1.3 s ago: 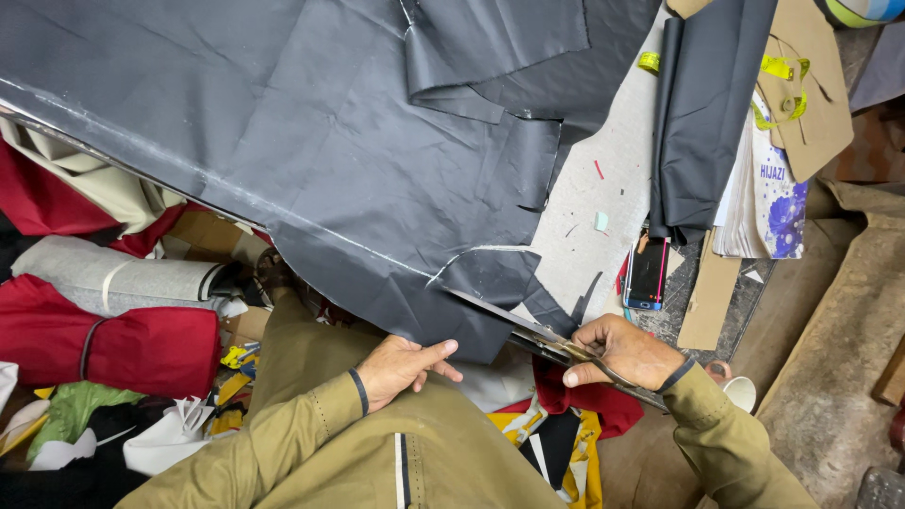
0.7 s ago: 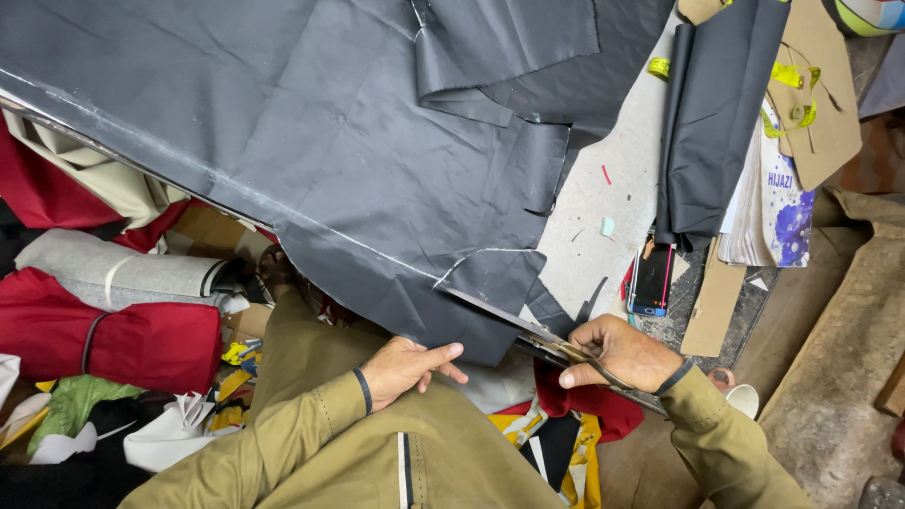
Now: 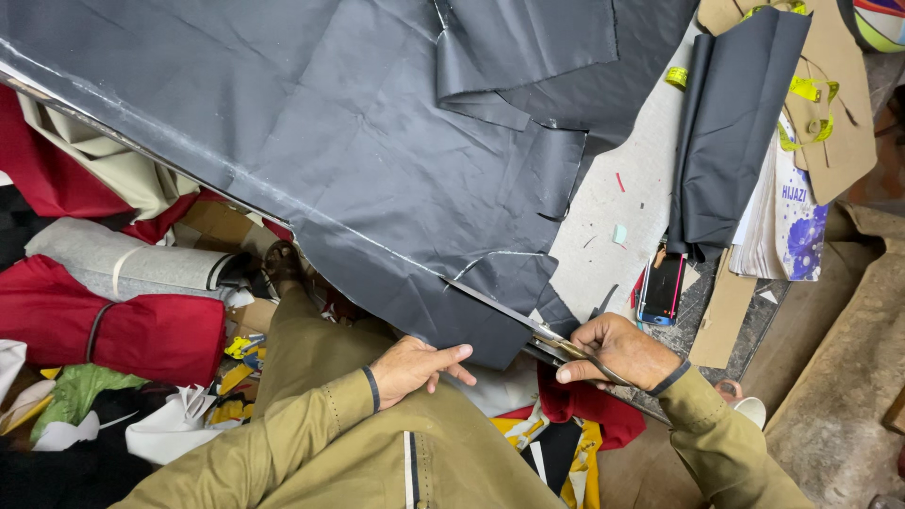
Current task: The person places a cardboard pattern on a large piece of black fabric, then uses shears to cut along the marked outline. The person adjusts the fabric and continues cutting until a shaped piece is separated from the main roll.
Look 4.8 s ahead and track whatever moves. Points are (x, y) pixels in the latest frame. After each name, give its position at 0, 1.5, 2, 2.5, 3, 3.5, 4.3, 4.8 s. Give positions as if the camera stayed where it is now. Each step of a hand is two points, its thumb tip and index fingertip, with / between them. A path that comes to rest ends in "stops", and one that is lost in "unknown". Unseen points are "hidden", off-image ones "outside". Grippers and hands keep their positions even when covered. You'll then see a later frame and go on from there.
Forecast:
large brass-handled shears: (554, 341) (575, 360) (568, 355) (547, 346) (538, 334) (534, 328) (505, 315) (508, 318)
chalk-outlined black fabric panel: (294, 102) (302, 105) (295, 98) (297, 103) (296, 97) (287, 62) stops
left hand: (479, 345)/(473, 382) (476, 346)/(477, 372) (471, 346)/(473, 374) (478, 349)/(475, 379) (481, 364)/(466, 370) (297, 200)/(250, 107) (289, 188)/(249, 105) (285, 187)/(246, 101)
right hand: (558, 376)/(582, 377) (588, 394)/(603, 397) (580, 387)/(590, 392) (548, 375)/(559, 376) (537, 368)/(570, 367) (541, 365)/(574, 362) (514, 355)/(537, 350) (516, 354)/(546, 354)

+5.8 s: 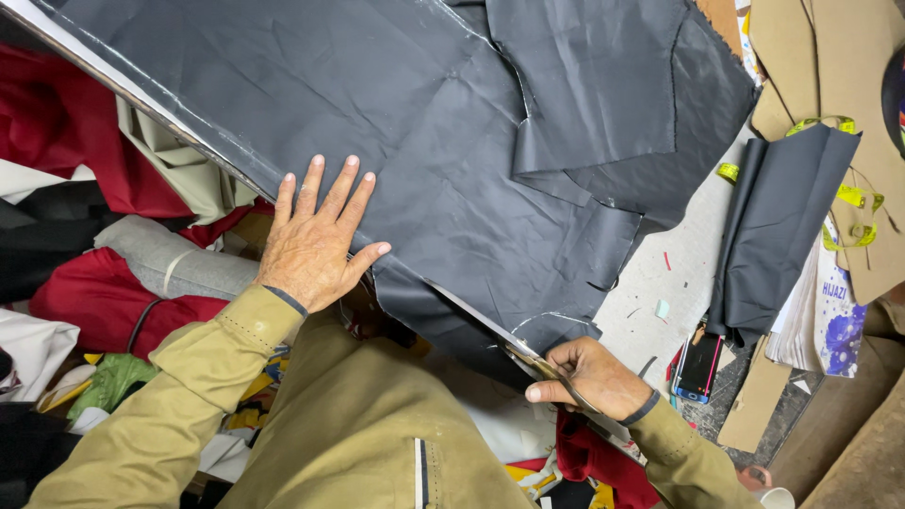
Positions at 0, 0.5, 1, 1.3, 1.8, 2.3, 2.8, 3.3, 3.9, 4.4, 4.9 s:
large brass-handled shears: (526, 356) (528, 357) (512, 346) (514, 349) (524, 353) (515, 345) (493, 334) (489, 332) (474, 325) (476, 321) (466, 315)
left hand: (387, 247)/(368, 175) (384, 246)/(365, 174) (380, 246)/(360, 173) (376, 246)/(357, 174) (375, 244)/(356, 170) (383, 259)/(356, 169) (387, 269)/(357, 169) (383, 271)/(353, 169) (381, 268)/(349, 164) (225, 81)/outside (214, 77)/outside
right hand: (531, 395)/(556, 397) (532, 390)/(564, 393) (512, 380)/(538, 386) (512, 377)/(537, 383) (530, 382)/(547, 391) (515, 371)/(534, 383) (492, 362)/(517, 372) (489, 361)/(513, 369) (471, 353)/(497, 362) (475, 349)/(497, 358) (466, 342)/(487, 351)

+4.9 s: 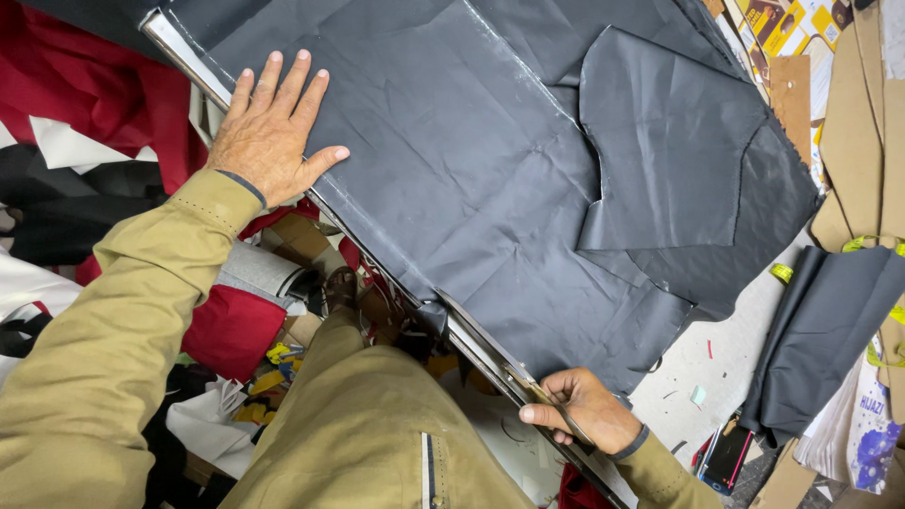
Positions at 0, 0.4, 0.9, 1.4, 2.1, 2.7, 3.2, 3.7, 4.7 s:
large brass-handled shears: (526, 382) (530, 385) (566, 372) (553, 249) (512, 264) (441, 272) (343, 270) (240, 268) (57, 80)
large black fabric sheet: (544, 28) (544, 28) (544, 28) (544, 28) (544, 28) (544, 28) (544, 28) outside outside
left hand: (355, 149)/(330, 63) (352, 149)/(328, 65) (354, 143)/(326, 55) (358, 148)/(330, 62) (136, 43)/outside outside outside outside outside
right hand: (525, 409)/(541, 420) (529, 412)/(546, 424) (565, 421)/(580, 420) (527, 288)/(547, 303) (486, 312)/(497, 312) (416, 327)/(433, 325) unknown

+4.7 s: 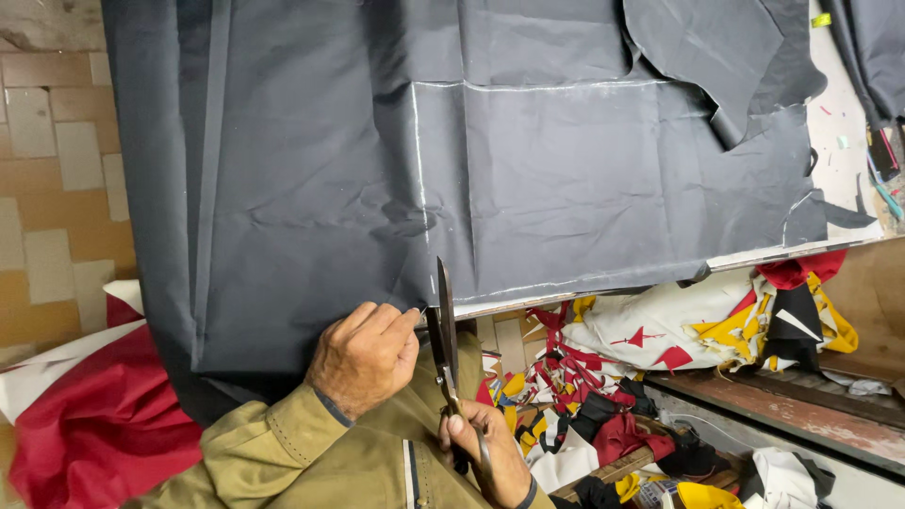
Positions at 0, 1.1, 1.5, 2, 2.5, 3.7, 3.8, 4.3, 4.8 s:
large brass-handled shears: (448, 382) (446, 368) (442, 347) (441, 330) (436, 326) (431, 281) (431, 271) (428, 254) (422, 237)
large black fabric sheet: (339, 127) (333, 121) (326, 115) (325, 117) (325, 118) (316, 115) (317, 115) (312, 112) (308, 111)
left hand: (407, 330)/(413, 311) (405, 331)/(415, 316) (398, 330)/(408, 315) (397, 335)/(405, 316) (389, 333)/(398, 317) (383, 335)/(393, 319) (382, 337)/(392, 321) stops
right hand: (450, 420)/(448, 444) (433, 411)/(438, 433) (433, 392)/(438, 416) (429, 364)/(434, 391) (426, 361)/(430, 389) (422, 309)/(423, 338) (422, 303)/(423, 331) (417, 285)/(421, 317) (413, 266)/(413, 300)

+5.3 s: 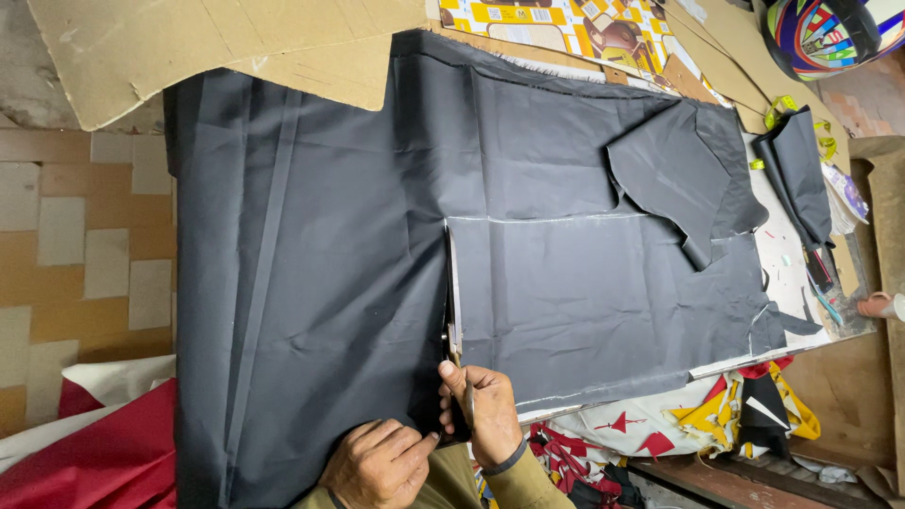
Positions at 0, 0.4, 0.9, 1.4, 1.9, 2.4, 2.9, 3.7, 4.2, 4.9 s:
large brass-handled shears: (455, 336) (454, 324) (452, 324) (450, 323) (451, 324) (469, 429) (526, 500) (738, 410) (812, 282) (804, 278)
large black fabric sheet: (363, 235) (363, 233) (361, 234) (362, 234) (364, 233) (384, 230) (377, 197) stops
left hand: (422, 452)/(430, 436) (421, 451)/(429, 436) (420, 450)/(429, 434) (420, 450)/(428, 434) (418, 447)/(427, 431) (423, 445)/(430, 427) (441, 421)/(445, 399) (461, 291)/(463, 261) (505, 229)/(506, 194) (487, 238)/(485, 195)
right hand: (446, 363)/(447, 396) (447, 349)/(445, 381) (446, 348)/(444, 382) (442, 347)/(443, 380) (439, 349)/(442, 380) (463, 479)/(463, 496) outside (705, 417)/(701, 436) (778, 292)/(798, 310) (739, 252)/(755, 240)

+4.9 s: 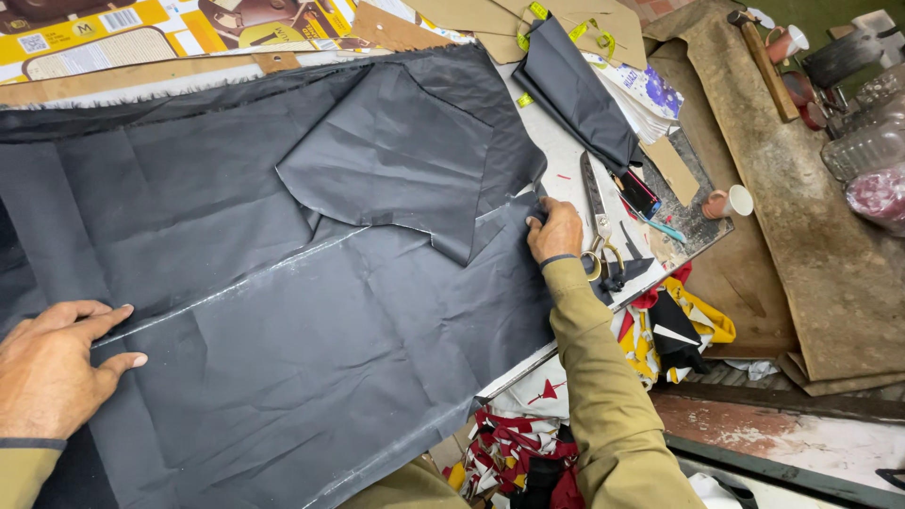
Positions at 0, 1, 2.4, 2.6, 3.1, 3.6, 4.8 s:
chalk-outlined black fabric panel: (332, 346) (260, 383) (228, 330) (203, 343) (217, 318) (211, 324) (197, 314)
small curved black fabric piece: (393, 158) (393, 158) (393, 158) (393, 158) (393, 158) (352, 158) (393, 143)
left hand: (153, 352)/(132, 299) (136, 364)/(119, 316) (177, 460)/(173, 445) (164, 461)/(146, 440) (168, 457)/(142, 443) (162, 456)/(129, 435) (165, 506)/(70, 460)
right hand: (528, 217)/(541, 197) (462, 312)/(481, 282) (74, 66)/(32, 30) (66, 120)/(10, 94) (320, 264)/(312, 228) (347, 205)/(340, 143) (402, 426)/(400, 408)

